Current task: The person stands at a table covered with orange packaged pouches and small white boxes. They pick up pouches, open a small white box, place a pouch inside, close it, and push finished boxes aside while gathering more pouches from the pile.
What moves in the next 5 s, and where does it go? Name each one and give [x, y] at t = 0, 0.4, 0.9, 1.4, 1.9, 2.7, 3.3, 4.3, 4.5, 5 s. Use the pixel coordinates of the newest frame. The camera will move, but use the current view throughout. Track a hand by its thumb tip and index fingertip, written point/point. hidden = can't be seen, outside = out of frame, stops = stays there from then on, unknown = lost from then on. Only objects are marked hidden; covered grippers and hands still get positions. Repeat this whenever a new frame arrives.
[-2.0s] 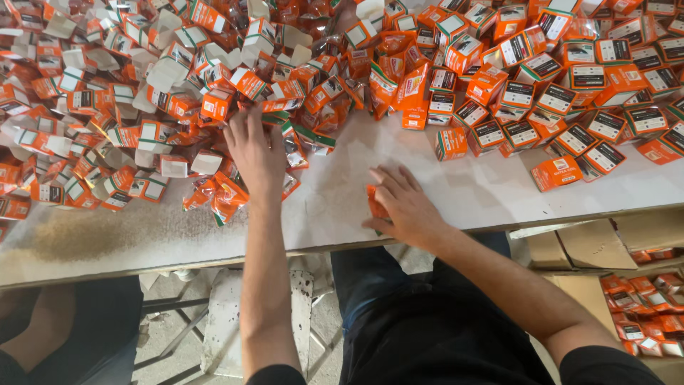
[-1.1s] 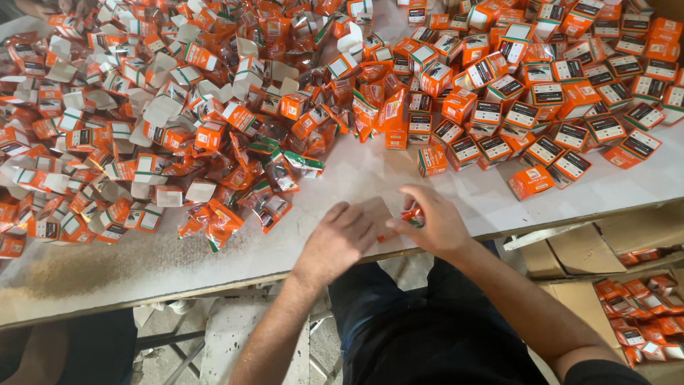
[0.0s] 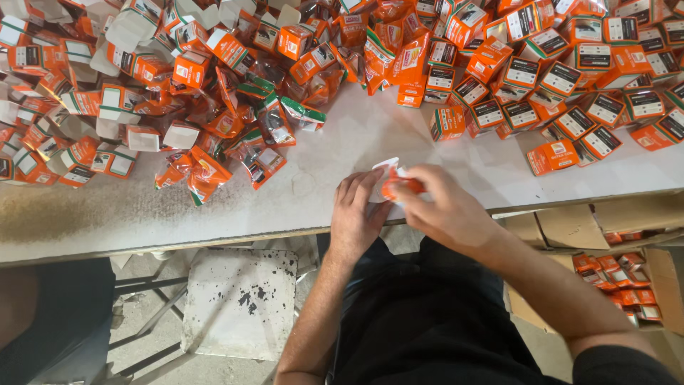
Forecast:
small orange and white box: [313, 62] [313, 62] [313, 62] [313, 62] [313, 62] [313, 62] hidden [303, 10] [333, 108] [387, 188]
orange plastic pouch: [402, 188] [384, 188] [386, 188] hidden hidden hidden hidden hidden hidden hidden
left hand: [388, 205]/[382, 170] [392, 204]/[380, 173] [391, 205]/[375, 179] [385, 207]/[384, 189] [384, 206]/[371, 191] [385, 205]/[368, 185] [331, 76]/[321, 79] [305, 38]/outside [334, 132]/[310, 85] [383, 211]/[377, 180]
right hand: [410, 210]/[396, 189] [401, 195]/[389, 171] [396, 210]/[394, 181] [400, 208]/[393, 183] [396, 217]/[386, 193] [400, 211]/[379, 197] [439, 124]/[434, 104] [409, 199]/[399, 185] [417, 193]/[398, 176] [394, 187]/[396, 178]

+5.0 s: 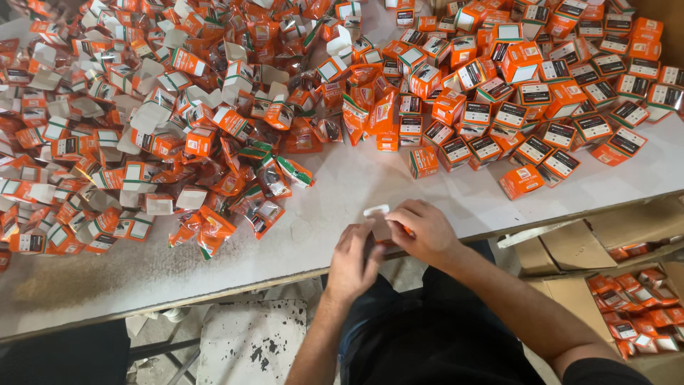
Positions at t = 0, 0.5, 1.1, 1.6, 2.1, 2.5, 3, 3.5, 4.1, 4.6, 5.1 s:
small orange and white box: [378, 226] [386, 231] [392, 220] [389, 215] [392, 220] [388, 219] [387, 219] [393, 227] [396, 226] hidden hidden
orange plastic pouch: [407, 230] [419, 222] [433, 213] [396, 216] [396, 224] hidden hidden hidden hidden hidden hidden
orange plastic pouch: [260, 212] [260, 212] [260, 212] [260, 212] [260, 212] [260, 212] [260, 212] [260, 212] [260, 212] [268, 207] [320, 212]
orange pouch with green strip: [273, 178] [273, 178] [273, 178] [273, 178] [273, 178] [273, 178] [273, 178] [273, 178] [273, 178] [276, 175] [334, 171]
orange pouch with green strip: [294, 171] [294, 171] [294, 171] [294, 171] [294, 171] [294, 171] [294, 171] [294, 171] [294, 171] [298, 170] [344, 141]
left hand: [382, 249]/[372, 220] [389, 253]/[373, 238] [395, 241]/[382, 209] [399, 246]/[389, 210] [402, 244]/[385, 214] [395, 241]/[387, 223] [396, 241]/[389, 229] [394, 243]/[378, 231] [392, 249]/[394, 238] [288, 220]/[282, 205] [246, 147]/[241, 132]
right hand: [389, 224]/[389, 216] [395, 213]/[399, 210] [425, 227]/[430, 198] [398, 236]/[395, 213] [408, 224]/[397, 217] [403, 240]/[393, 220] [405, 242]/[396, 227] [407, 249]/[392, 224] [411, 248]/[396, 233] [446, 150]/[443, 139] [352, 234]/[357, 219]

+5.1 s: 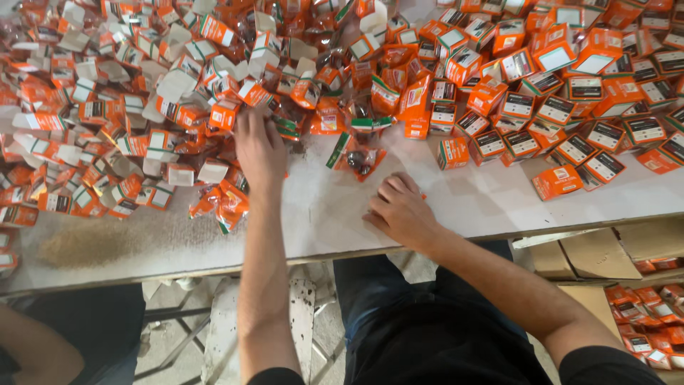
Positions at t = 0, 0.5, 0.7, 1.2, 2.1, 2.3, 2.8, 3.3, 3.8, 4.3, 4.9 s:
small orange and white box: [254, 95] [353, 165] [402, 217] [396, 218] [408, 211] [409, 211] [407, 211] [408, 208] [410, 218] [412, 216] [446, 168]
orange plastic pouch: [339, 196] [398, 208] [424, 213] [418, 216] [408, 220] [410, 222] [408, 219] hidden hidden hidden hidden
left hand: [268, 124]/[264, 108] [341, 180]/[354, 170] [395, 245]/[404, 233] [401, 236]/[386, 225] [413, 233]/[408, 203] [417, 236]/[412, 208] [411, 238]/[403, 216] [411, 232]/[405, 221] [408, 234]/[393, 222] [416, 237]/[402, 222] [395, 231]/[388, 210]
right hand: [367, 221]/[374, 206] [413, 201]/[405, 185] [410, 215]/[410, 187] [409, 203]/[407, 189] [415, 220]/[415, 207] [416, 222]/[415, 208] [413, 232]/[409, 213] [420, 230]/[412, 215] [417, 234]/[412, 213] [419, 231]/[418, 218] [453, 188]/[447, 179]

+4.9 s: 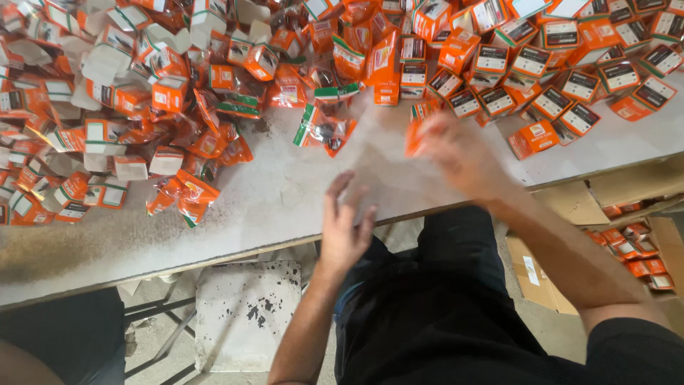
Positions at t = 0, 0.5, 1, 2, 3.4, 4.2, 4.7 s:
small orange and white box: [261, 61] [253, 52] [285, 171] [383, 195] [380, 183] [373, 179] [374, 182]
orange pouch with green strip: [324, 129] [324, 129] [361, 182] hidden hidden [377, 184] hidden
left hand: [374, 204]/[365, 184] [276, 62]/[257, 36] [299, 183]/[268, 161] [383, 221]/[370, 205] [390, 210]/[380, 177] [373, 210]/[376, 188] [378, 205]/[374, 195]
right hand: [430, 154]/[423, 145] [373, 175]/[365, 158] [355, 203]/[361, 183] [393, 180]/[387, 166] [394, 197]/[390, 184] [406, 187]/[393, 160] [383, 193]/[381, 164]

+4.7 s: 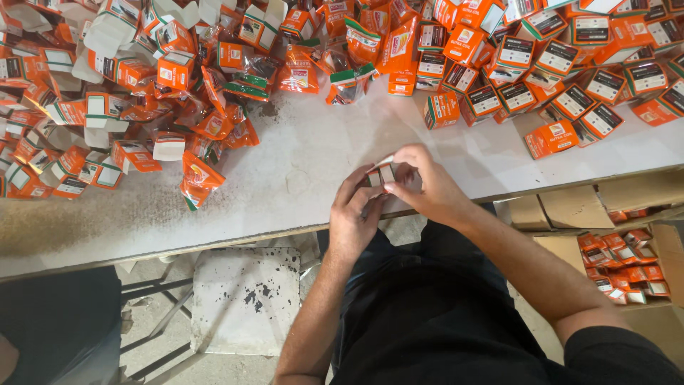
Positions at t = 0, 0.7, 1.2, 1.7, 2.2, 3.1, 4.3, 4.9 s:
small orange and white box: [382, 174] [382, 185] [385, 182] outside hidden hidden hidden hidden
small orange and white box: [169, 147] [169, 147] [169, 147] [169, 147] [169, 147] [166, 142] [392, 186] [391, 169]
orange pouch with green strip: [199, 180] [199, 180] [199, 180] [208, 164] [292, 175] hidden hidden [417, 179]
left hand: [382, 198]/[380, 187] [387, 201]/[363, 183] [375, 205]/[378, 197] [242, 187]/[227, 171] [292, 189]/[282, 165] [215, 182]/[182, 155] [373, 207]/[386, 186] [390, 192]/[384, 162]
right hand: [388, 186]/[388, 155] [391, 197]/[383, 181] [401, 202]/[382, 183] [504, 53]/[501, 43] [304, 207]/[285, 161] [385, 159]/[372, 146] [403, 181]/[399, 170] [405, 195]/[413, 159]

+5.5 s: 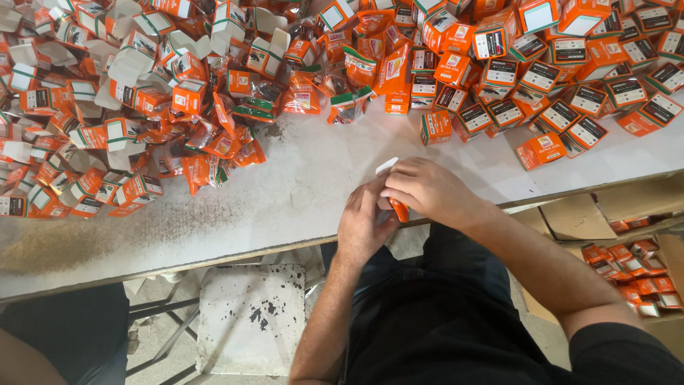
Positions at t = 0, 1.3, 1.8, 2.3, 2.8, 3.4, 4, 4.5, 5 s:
small orange and white box: [387, 182] [386, 175] [385, 176] [387, 187] [403, 195] hidden hidden hidden hidden
small orange and white box: [187, 98] [187, 98] [187, 98] [187, 98] [187, 98] [187, 98] [184, 87] [323, 197] [382, 192]
orange plastic pouch: [300, 96] [300, 96] [300, 96] [300, 96] [300, 96] [300, 96] [302, 97] [394, 202] [420, 220]
orange pouch with green strip: [204, 171] [204, 171] [204, 171] [204, 171] [204, 171] [219, 175] [271, 170] stops
orange plastic pouch: [247, 151] [247, 151] [247, 151] [247, 151] [247, 151] [263, 149] [315, 157] stops
left hand: [395, 216]/[385, 177] [395, 215]/[395, 192] [395, 211]/[393, 197] [395, 212]/[372, 198] [390, 219]/[390, 203] [258, 169]/[256, 147] [201, 99]/[174, 81] [349, 199]/[306, 176] [394, 220]/[386, 202]
right hand: [388, 198]/[390, 190] [406, 208]/[399, 184] [403, 197]/[395, 184] [397, 206]/[392, 191] [406, 212]/[392, 199] [409, 127]/[403, 110] [312, 143]/[309, 117] [402, 199]/[384, 186] [394, 230]/[398, 194]

